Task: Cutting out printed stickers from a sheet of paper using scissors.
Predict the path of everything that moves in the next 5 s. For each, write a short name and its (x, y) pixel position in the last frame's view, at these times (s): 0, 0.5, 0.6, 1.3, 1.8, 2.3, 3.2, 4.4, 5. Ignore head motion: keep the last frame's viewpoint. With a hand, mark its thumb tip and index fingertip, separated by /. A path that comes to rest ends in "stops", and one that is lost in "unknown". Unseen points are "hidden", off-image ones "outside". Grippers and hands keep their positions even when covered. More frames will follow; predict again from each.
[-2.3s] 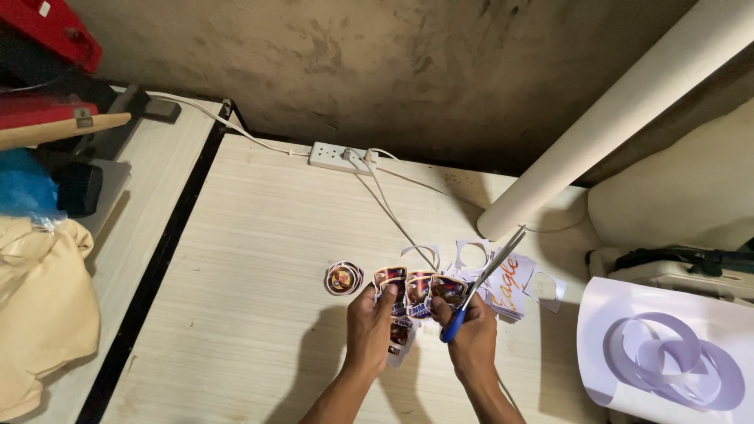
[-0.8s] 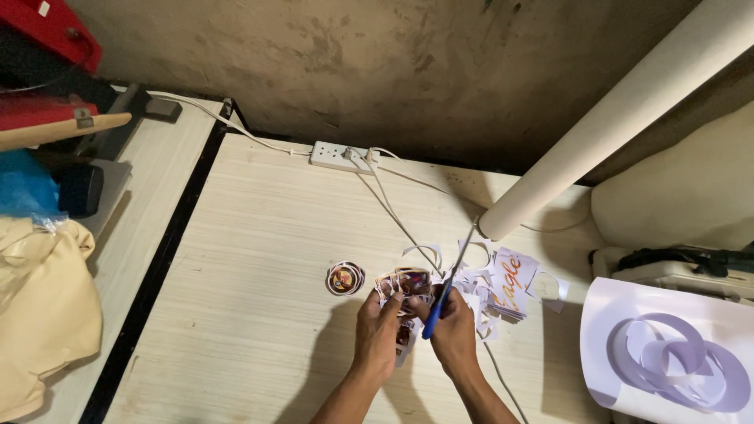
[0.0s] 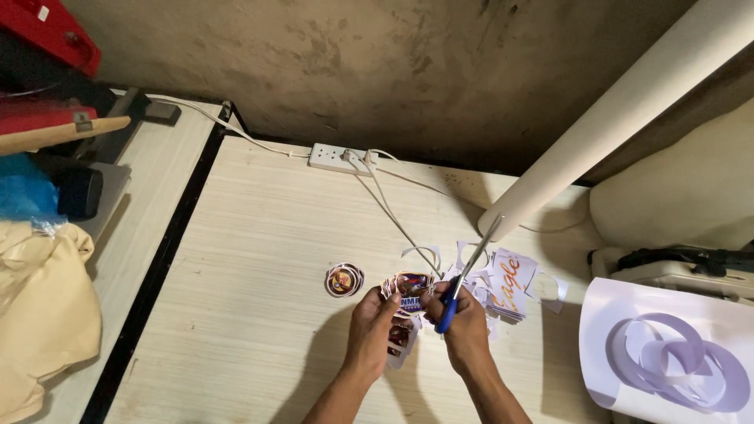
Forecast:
blue-handled scissors: (463, 277) (453, 285) (453, 285) (457, 308) (461, 336) (449, 344) (459, 325) (431, 340) (435, 347)
stack of cut-out badge stickers: (409, 296) (414, 302) (414, 303) (370, 247) stops
white paper printed with NMR 1 sticker: (399, 337) (399, 337) (399, 337) (399, 337) (399, 337) (391, 317) (404, 336) (397, 293) (398, 299)
left hand: (396, 295)/(406, 290) (399, 300)/(414, 297) (398, 301)/(413, 303) (363, 248)/(358, 245) (379, 307)/(371, 303) (384, 317)/(373, 317) (394, 328)/(395, 328) (411, 294)/(415, 294) (416, 297)/(419, 294)
right hand: (425, 297)/(434, 292) (428, 300)/(425, 289) (428, 302)/(422, 291) (432, 327)/(433, 322) (442, 357)/(443, 355) (436, 370)/(437, 365) (436, 344)/(441, 342) (413, 383)/(418, 369) (420, 383)/(422, 381)

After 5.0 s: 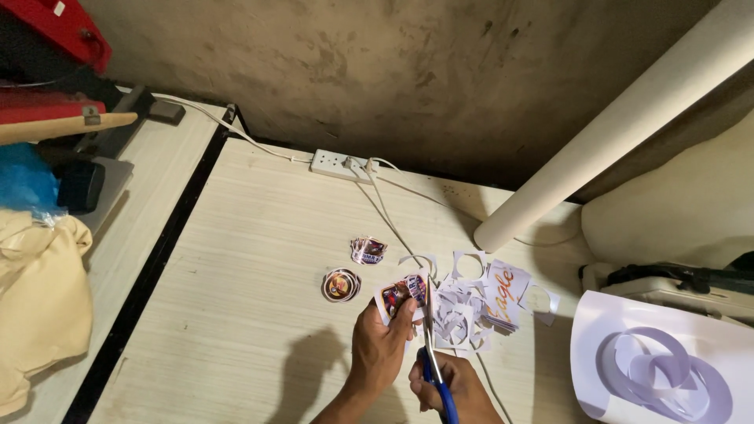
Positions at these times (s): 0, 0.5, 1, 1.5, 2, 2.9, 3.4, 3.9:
blue-handled scissors: (430, 352) (436, 347) (436, 347) (438, 349) (435, 350) (440, 347) (447, 343) (450, 346)
white paper printed with NMR 1 sticker: (402, 298) (411, 303) (409, 304) (410, 307) (409, 310) (409, 309) (417, 314) (418, 313)
left hand: (415, 301)/(417, 298) (420, 308)/(424, 303) (422, 308)/(426, 307) (422, 313)/(427, 312) (421, 314)/(426, 323) (421, 313)/(425, 308) (427, 320)/(431, 321) (427, 320)/(431, 324)
right hand: (415, 387)/(416, 386) (415, 387)/(421, 377) (419, 385)/(420, 376) (420, 392)/(418, 380) (417, 388)/(411, 375) (426, 386)/(428, 387) (430, 384)/(429, 374) (442, 388)/(436, 378)

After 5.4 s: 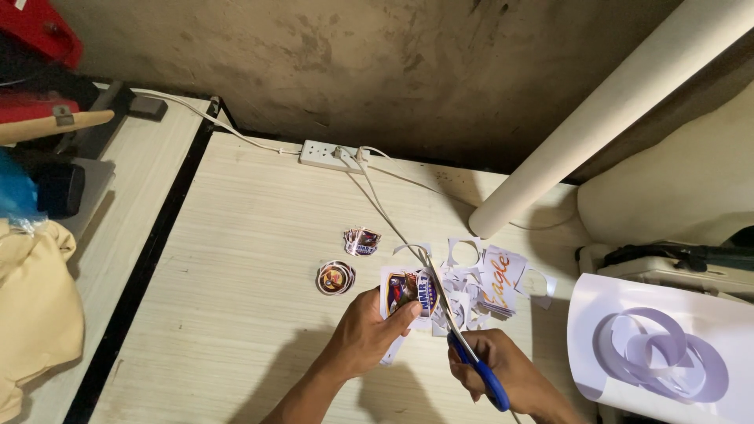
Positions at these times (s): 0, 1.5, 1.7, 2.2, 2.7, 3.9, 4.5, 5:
blue-handled scissors: (455, 331) (430, 331) (431, 331) (435, 332) (446, 336) (449, 338) (448, 338) (454, 340)
left hand: (420, 304)/(417, 313) (408, 302)/(410, 297) (408, 301)/(411, 296) (408, 300)/(414, 296) (409, 299)/(415, 302) (422, 309)/(428, 316) (422, 311)/(428, 307) (421, 310)/(426, 304)
right hand: (455, 374)/(462, 371) (416, 374)/(416, 366) (418, 375)/(420, 370) (428, 379)/(429, 375) (442, 382)/(448, 379) (438, 387)/(430, 372) (436, 382)/(432, 372) (456, 389)/(461, 386)

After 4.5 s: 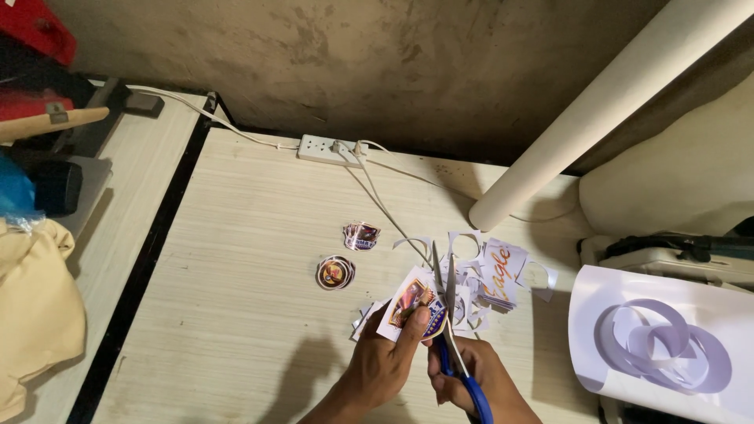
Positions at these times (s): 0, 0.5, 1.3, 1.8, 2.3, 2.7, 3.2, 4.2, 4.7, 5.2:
blue-handled scissors: (450, 337) (457, 340) (465, 342) (450, 338) (438, 333) (442, 332) (449, 335) stops
white paper printed with NMR 1 sticker: (413, 306) (410, 306) (408, 309) (413, 282) (418, 278) (422, 275) (434, 279) (459, 293) (457, 290) (443, 287)
left hand: (423, 311)/(430, 306) (422, 310)/(427, 303) (422, 315)/(423, 317) (437, 329)/(431, 318) (412, 298)/(415, 325) (417, 292)/(413, 324) (423, 290)/(417, 319) (430, 285)/(426, 301) (431, 291)/(418, 309) (428, 304)/(417, 329)
right hand: (439, 381)/(434, 371) (459, 389)/(464, 386) (489, 407)/(487, 391) (440, 385)/(443, 380) (422, 382)/(421, 368) (432, 380)/(432, 372) (447, 391)/(447, 382) (452, 399)/(453, 395) (446, 403)/(444, 393) (451, 402)/(452, 394)

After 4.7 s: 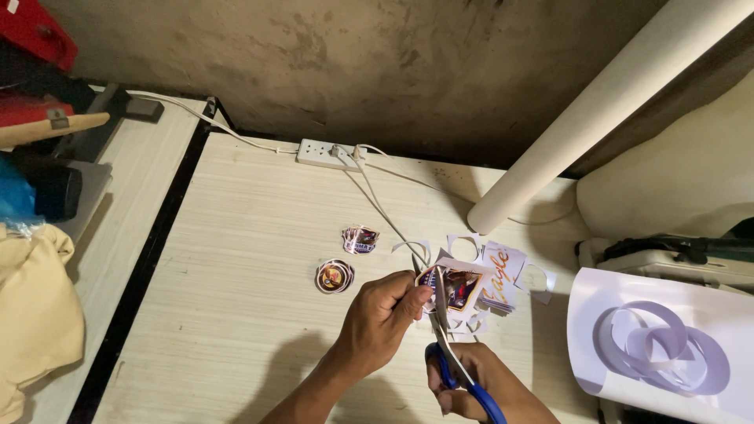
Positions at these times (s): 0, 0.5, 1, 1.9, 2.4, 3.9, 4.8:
blue-handled scissors: (443, 338) (448, 338) (454, 339) (458, 343) (458, 343) (464, 346) (473, 341)
white paper printed with NMR 1 sticker: (454, 287) (440, 285) (429, 288) (431, 303) (429, 306) (426, 313) (425, 312)
left hand: (428, 288)/(416, 307) (425, 301)/(415, 327) (424, 299)/(431, 287) (433, 316)/(449, 303) (426, 313)/(440, 304) (422, 312)/(438, 309) (419, 310)/(414, 332)
right hand: (444, 400)/(442, 390) (449, 399)/(450, 391) (448, 396)/(451, 390) (447, 391)/(444, 381) (444, 392)/(444, 381) (469, 395)/(474, 393) (485, 398)/(495, 389)

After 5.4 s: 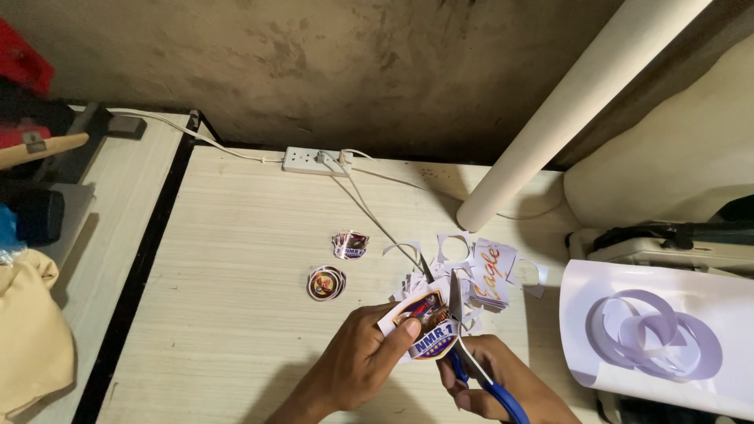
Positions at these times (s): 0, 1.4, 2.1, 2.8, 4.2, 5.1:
blue-handled scissors: (462, 349) (462, 350) (457, 339) (448, 322) (452, 327) (435, 321)
white paper printed with NMR 1 sticker: (421, 322) (426, 325) (429, 311) (421, 294) (402, 302) (402, 285)
left hand: (416, 319)/(434, 318) (420, 326)/(441, 329) (423, 315)/(441, 330) (416, 295)/(428, 313) (400, 300)/(410, 316) (401, 283)/(412, 283)
right hand: (465, 403)/(460, 390) (462, 401)/(450, 383) (440, 375)/(436, 370) (432, 357)/(430, 352) (460, 378)/(463, 371) (424, 367)/(423, 357)

